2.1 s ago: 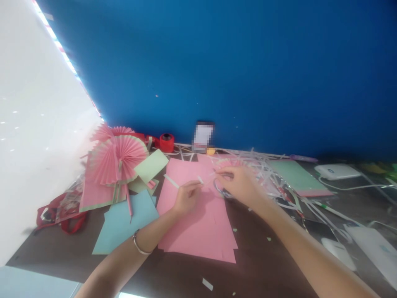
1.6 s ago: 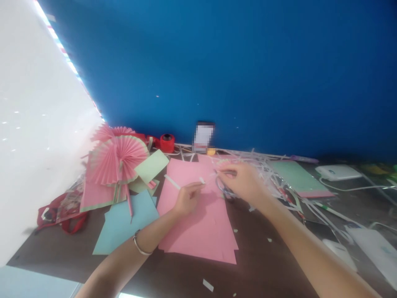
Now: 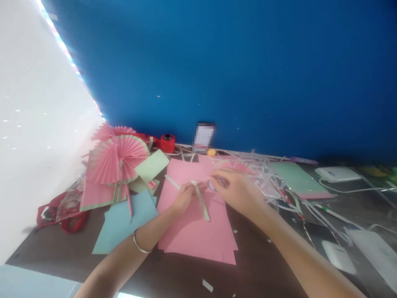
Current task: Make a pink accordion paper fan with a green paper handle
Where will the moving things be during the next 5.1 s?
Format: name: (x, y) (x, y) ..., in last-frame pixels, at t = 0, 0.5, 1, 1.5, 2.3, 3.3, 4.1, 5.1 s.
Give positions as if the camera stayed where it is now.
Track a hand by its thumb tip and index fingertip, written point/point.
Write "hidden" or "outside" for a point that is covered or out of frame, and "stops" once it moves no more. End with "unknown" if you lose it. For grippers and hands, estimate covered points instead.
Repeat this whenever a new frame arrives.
narrow green paper strip: (202, 201) (201, 191) (200, 187) (200, 186) (196, 185) (195, 185) (193, 181) (199, 185)
left hand: (198, 184)/(204, 184) (188, 175)/(197, 174) (185, 174)/(191, 169) (185, 173)/(191, 169) (196, 179)/(200, 178) (191, 177)/(196, 177) (188, 175)/(196, 174) (198, 185)/(195, 180)
right hand: (216, 177)/(208, 178) (210, 186)/(203, 189) (222, 203)/(207, 194) (222, 200)/(207, 192) (214, 196)/(202, 187) (222, 197)/(207, 191) (215, 192)/(209, 185) (224, 195)/(216, 188)

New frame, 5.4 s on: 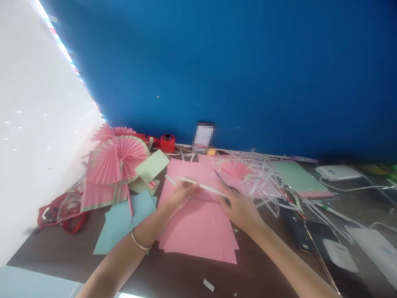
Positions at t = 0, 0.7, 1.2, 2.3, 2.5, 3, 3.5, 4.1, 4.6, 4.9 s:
narrow green paper strip: (200, 185) (199, 187) (207, 195) (195, 189) (193, 191) (190, 186) (139, 167) (83, 162) (113, 209) (130, 238)
thin white tape roll: hidden (222, 203) (224, 204) (235, 197) (231, 201) (229, 200) (237, 207) (268, 207) (266, 211) (266, 211)
left hand: (198, 183)/(196, 182) (193, 179)/(184, 168) (203, 195)/(208, 196) (197, 181)/(200, 183) (194, 178)/(195, 182) (186, 168)/(187, 170) (119, 138)/(115, 139) (57, 147)/(55, 148) (161, 230)/(173, 234) (179, 184)/(188, 181)
right hand: (220, 194)/(215, 182) (220, 192)/(218, 194) (215, 194)/(212, 194) (249, 187)/(247, 184) (243, 188)/(243, 181) (248, 188)/(245, 181) (245, 194)/(251, 187) (241, 196)/(237, 193) (192, 212)/(192, 210) (198, 194)/(195, 194)

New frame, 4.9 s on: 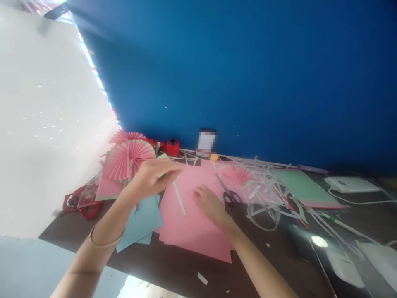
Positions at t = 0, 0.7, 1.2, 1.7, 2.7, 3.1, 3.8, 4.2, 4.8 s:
narrow green paper strip: (136, 207) (151, 198) (150, 199) hidden hidden hidden (146, 202) (146, 202) hidden
narrow green paper strip: (179, 199) (179, 199) (179, 203) (174, 199) (170, 191) (169, 187) (169, 191) (169, 191) (170, 195)
small pink paper sheet: (198, 190) (200, 194) (194, 193) (219, 184) (227, 177) stops
left hand: (176, 177)/(183, 175) (183, 191)/(171, 191) (175, 190)/(173, 189) (171, 187)/(174, 184) (165, 177)/(167, 177) (163, 183)/(167, 180) (144, 171)/(152, 172) (151, 168)/(160, 167) (167, 180)/(170, 181)
right hand: (198, 195)/(196, 195) (220, 191)/(215, 192) (204, 190)/(209, 194) (244, 185)/(234, 179) (195, 200)/(194, 199) (174, 199)/(175, 198) (236, 189)/(225, 175) unknown

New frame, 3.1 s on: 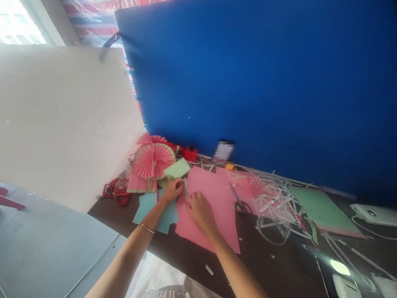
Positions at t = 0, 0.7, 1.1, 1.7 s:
left hand: (181, 185)/(184, 183) (166, 174)/(173, 175) (172, 172)/(179, 171) (184, 183)/(187, 184)
right hand: (190, 201)/(191, 200) (250, 206)/(241, 192) unknown

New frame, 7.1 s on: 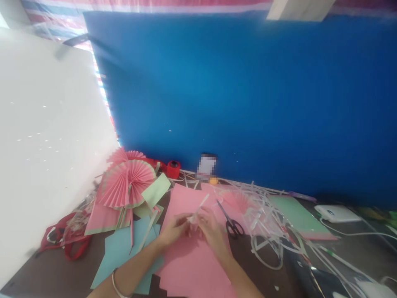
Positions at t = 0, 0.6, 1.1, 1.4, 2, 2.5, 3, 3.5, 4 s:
narrow green paper strip: (200, 207) (204, 210) (202, 214) (202, 214) (202, 211) (202, 211) (202, 211) (202, 210) (197, 220)
left hand: (193, 220)/(195, 223) (194, 220)/(194, 227) (193, 217)/(194, 223) (193, 217)/(196, 223) (187, 223)/(193, 225) (185, 224)/(194, 224) (186, 225)/(193, 225) (186, 225)/(193, 226) (187, 222)/(192, 226)
right hand: (200, 216)/(202, 209) (202, 214)/(206, 217) (195, 224)/(188, 217) (195, 222)/(192, 219) (196, 229)/(190, 221) (196, 225)/(191, 221) (195, 228)/(189, 225) (195, 228)/(189, 227) (198, 219)/(196, 222)

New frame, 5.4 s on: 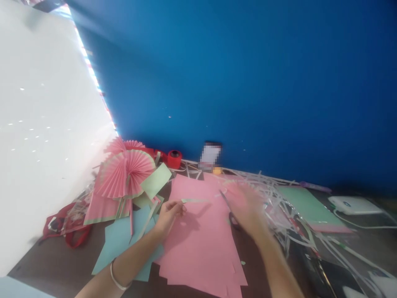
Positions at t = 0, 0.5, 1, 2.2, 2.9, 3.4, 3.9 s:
narrow green paper strip: (195, 200) (211, 223) (213, 228) (212, 231) (214, 229) (197, 208) (198, 208)
left hand: (184, 204)/(184, 211) (177, 201)/(176, 198) (179, 198)/(176, 193) (180, 195)/(178, 193) (188, 195)/(188, 196) stops
right hand: (234, 197)/(233, 187) (203, 204)/(203, 206) (204, 207)/(205, 213) (204, 208)/(204, 215) (198, 208)/(201, 213) (186, 195)/(190, 201) (186, 194)/(189, 199)

